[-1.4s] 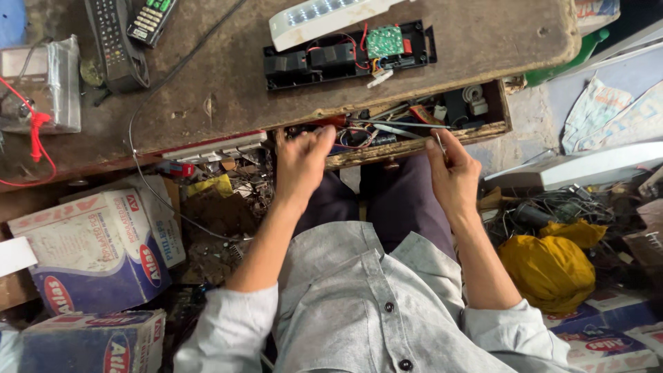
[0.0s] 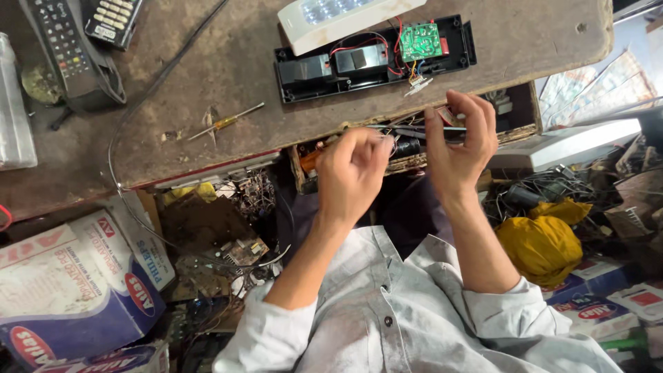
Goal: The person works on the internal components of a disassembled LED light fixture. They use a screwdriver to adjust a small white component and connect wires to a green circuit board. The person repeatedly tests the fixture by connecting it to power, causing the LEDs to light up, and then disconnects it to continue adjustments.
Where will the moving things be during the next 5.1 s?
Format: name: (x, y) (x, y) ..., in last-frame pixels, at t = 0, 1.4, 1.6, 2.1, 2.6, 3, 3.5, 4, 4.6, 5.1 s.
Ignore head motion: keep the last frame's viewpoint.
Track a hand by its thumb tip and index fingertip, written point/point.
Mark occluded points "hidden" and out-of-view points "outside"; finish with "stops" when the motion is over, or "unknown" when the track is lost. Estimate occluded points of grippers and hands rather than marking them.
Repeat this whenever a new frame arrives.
small white switch component: (418, 87) (426, 75) (425, 76) (422, 81) (422, 81) (423, 79) (418, 83) (419, 96) stops
left hand: (386, 143)/(373, 145) (413, 89)/(429, 55) (414, 83)/(425, 56) (412, 84)/(422, 60) (412, 82)/(423, 59) (411, 82)/(422, 58) (406, 87)/(421, 56) (377, 226)/(364, 221) (358, 214)/(353, 192) (356, 208)/(349, 185)
right hand: (430, 108)/(448, 92) (425, 79)/(437, 59) (424, 83)/(435, 59) (413, 97)/(434, 60) (413, 97)/(433, 62) (414, 95)/(433, 60) (411, 97)/(429, 68) (444, 154)/(454, 157) (416, 174)/(434, 168) (409, 171)/(430, 166)

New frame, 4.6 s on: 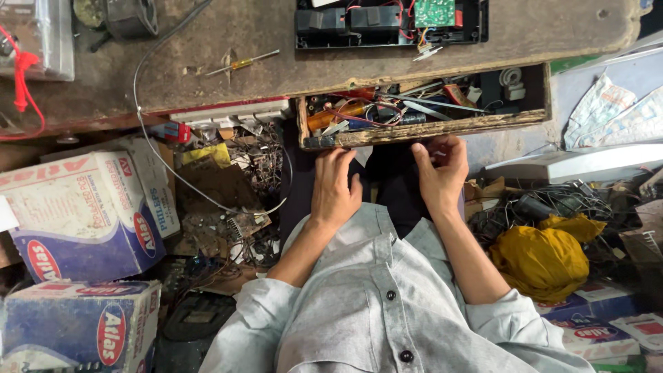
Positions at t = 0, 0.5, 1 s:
left hand: (354, 176)/(352, 151) (352, 170)/(349, 143) (362, 178)/(340, 188)

